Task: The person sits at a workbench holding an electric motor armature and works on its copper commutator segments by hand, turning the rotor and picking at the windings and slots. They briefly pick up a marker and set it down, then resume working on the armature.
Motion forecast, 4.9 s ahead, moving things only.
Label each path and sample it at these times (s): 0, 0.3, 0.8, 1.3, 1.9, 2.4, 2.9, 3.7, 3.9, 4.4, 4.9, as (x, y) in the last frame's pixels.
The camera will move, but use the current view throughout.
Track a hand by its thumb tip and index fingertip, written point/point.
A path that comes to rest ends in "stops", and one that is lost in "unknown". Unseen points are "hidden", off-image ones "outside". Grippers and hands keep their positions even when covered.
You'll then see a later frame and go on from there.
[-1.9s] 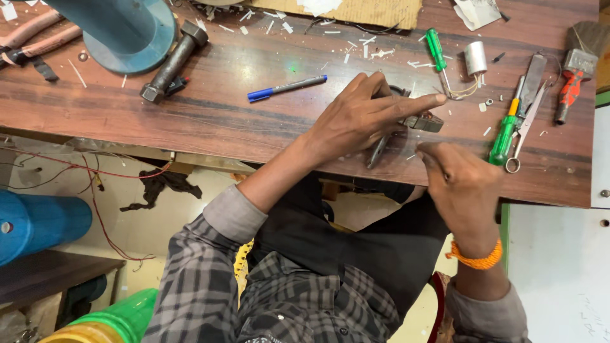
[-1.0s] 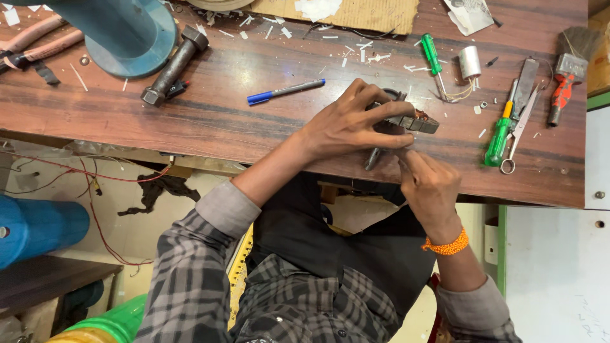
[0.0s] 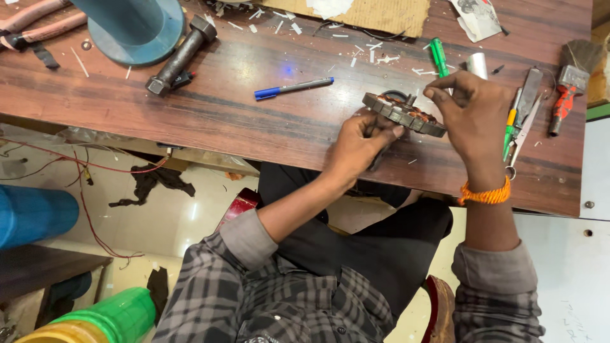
left hand: (400, 131)/(396, 134) (408, 144)/(410, 126) (403, 139)/(425, 108) (392, 149)/(402, 140) (395, 142)/(392, 138) (408, 145)/(413, 124) (406, 138)/(434, 106) (400, 144)/(395, 138) (394, 137)/(386, 132) (420, 149)/(445, 124) (403, 133)/(431, 94)
right hand: (431, 90)/(436, 85) (449, 104)/(451, 106) (421, 163)/(424, 159) (420, 184)/(423, 176) (434, 102)/(434, 94) (457, 113)/(458, 110) (415, 164)/(418, 156) (427, 153)/(436, 153) (426, 110)/(434, 110) (452, 104)/(451, 102) (418, 157)/(426, 152)

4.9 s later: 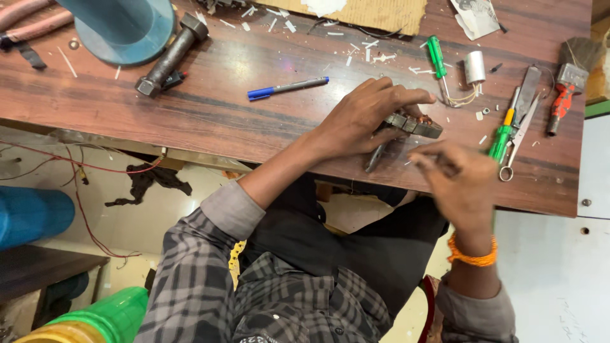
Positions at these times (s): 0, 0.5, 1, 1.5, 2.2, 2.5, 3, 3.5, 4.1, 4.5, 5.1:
motor armature with copper windings and shaft: (406, 122) (401, 120) (394, 117) (390, 114) (386, 110) (396, 111) (395, 110) (393, 111) (402, 124) (404, 123) (393, 113)
left hand: (400, 132)/(428, 93) (387, 138)/(423, 129) (371, 137)/(396, 135) (368, 150)/(388, 132) (383, 137)/(380, 131) (389, 136)/(379, 133) (390, 138)/(378, 137) (389, 132)/(382, 129) (393, 136)/(427, 100) (382, 152)/(413, 141) (391, 143)/(382, 138)
right hand: (415, 157)/(423, 152) (394, 158)/(393, 153) (389, 160)/(392, 159) (380, 161)/(385, 161) (415, 116)/(423, 115) (411, 103)/(412, 100) (415, 101)/(415, 96) (411, 89)/(413, 83) (429, 147)/(428, 142) (394, 166)/(399, 167) (423, 136)/(434, 134)

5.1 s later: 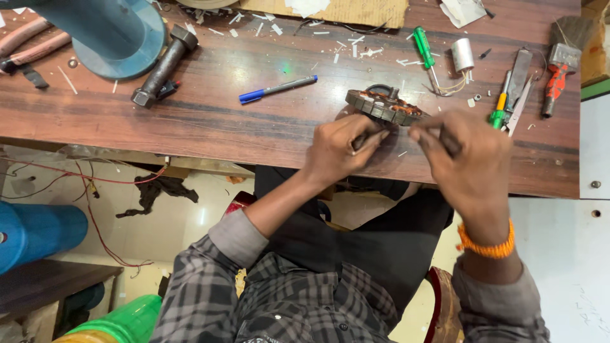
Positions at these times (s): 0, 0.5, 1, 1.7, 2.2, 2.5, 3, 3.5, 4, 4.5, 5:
motor armature with copper windings and shaft: (386, 108) (388, 108) (400, 116) (388, 108) (391, 108) (393, 108) (397, 115) (388, 112) (388, 112) (388, 112) (393, 114)
black and blue marker pen: (278, 89) (278, 89) (278, 89) (278, 89) (278, 89) (278, 89) (278, 89) (290, 86) (356, 216) (361, 309) (492, 199)
blue marker cap: (252, 96) (252, 96) (252, 96) (252, 96) (252, 96) (252, 96) (252, 96) (288, 148) (324, 200) (284, 238) (352, 119)
left hand: (384, 137)/(375, 133) (391, 136)/(394, 122) (390, 128)/(414, 97) (386, 142)/(380, 136) (393, 130)/(389, 129) (389, 124)/(382, 123) (392, 130)/(414, 79) (305, 109)/(308, 61) (326, 216)/(326, 199) (265, 246)/(283, 253) (381, 168)/(395, 128)
right hand: (414, 128)/(425, 125) (417, 92)/(419, 89) (413, 150)/(413, 144) (417, 155)/(423, 152) (412, 90)/(414, 86) (417, 90)/(422, 88) (440, 140)/(441, 137) (387, 177)/(391, 178) (360, 248)/(361, 225) (399, 313)/(389, 311) (450, 183)/(466, 178)

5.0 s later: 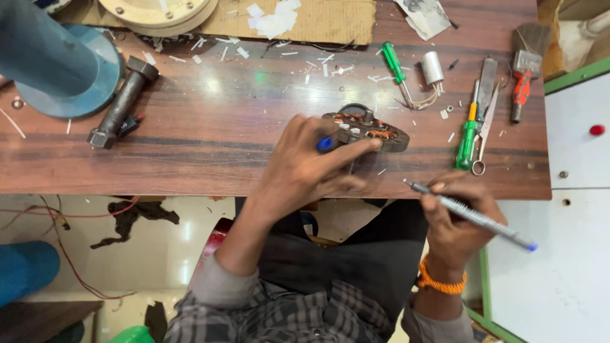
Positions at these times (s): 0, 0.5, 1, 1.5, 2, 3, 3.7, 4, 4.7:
black and blue marker pen: (470, 214) (443, 182) (442, 176) (487, 227) (367, 213) (360, 211) (352, 213) (257, 143) (258, 135)
blue marker cap: (326, 144) (337, 131) (338, 130) (311, 186) (312, 197) (307, 205) (317, 215) (228, 154) (229, 143)
left hand: (360, 186)/(370, 146) (366, 163)/(380, 141) (367, 162)/(379, 141) (315, 173)/(328, 138) (315, 172)/(316, 150) (306, 178)/(310, 141) (320, 184)/(322, 150) (211, 137)/(193, 106) (302, 167)/(317, 146)
right hand: (428, 196)/(444, 188) (390, 162)/(398, 154) (388, 158)/(397, 148) (437, 209)/(450, 195) (342, 211)/(344, 196) (331, 213)/(339, 196) (329, 218)/(328, 205) (385, 170)/(388, 164) (381, 159)/(377, 149)

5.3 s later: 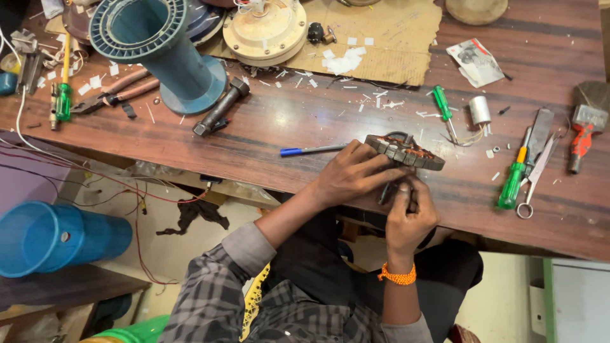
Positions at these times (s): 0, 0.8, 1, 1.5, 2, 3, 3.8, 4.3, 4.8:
left hand: (384, 182)/(409, 166) (407, 179)/(402, 170) (408, 175)/(401, 170) (414, 178)/(417, 160) (410, 175)/(435, 144) (404, 176)/(399, 173) (418, 175)/(434, 147) (411, 172)/(421, 147) (412, 174)/(424, 144)
right hand: (406, 185)/(409, 175) (425, 178)/(431, 171) (428, 155)/(435, 151) (446, 138)/(450, 137) (429, 182)/(434, 178) (432, 171)/(440, 168) (465, 154)/(466, 151) (437, 180)/(440, 174) (436, 187)/(440, 183)

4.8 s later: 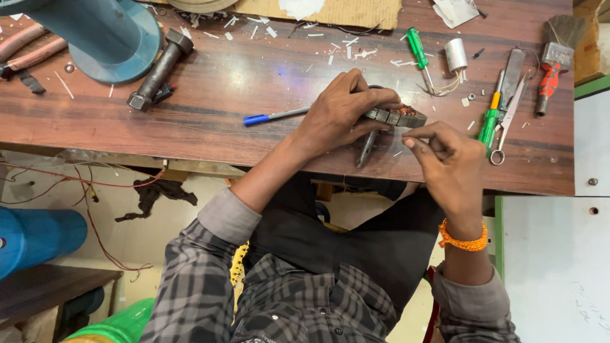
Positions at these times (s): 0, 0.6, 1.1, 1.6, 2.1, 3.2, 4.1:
motor armature with copper windings and shaft: (391, 113) (385, 107) (381, 105) (384, 107) (392, 113) (386, 106) (393, 114)
left hand: (385, 130)/(397, 96) (378, 141)/(382, 132) (378, 127)/(376, 128) (397, 135)/(394, 121) (380, 131)/(407, 109) (386, 126)/(384, 124) (388, 131)/(399, 99)
right hand: (409, 141)/(412, 136) (415, 171)/(417, 161) (403, 98)/(409, 93) (432, 95)/(437, 92) (394, 141)/(400, 139) (411, 89)/(412, 84) (416, 142)/(418, 137)

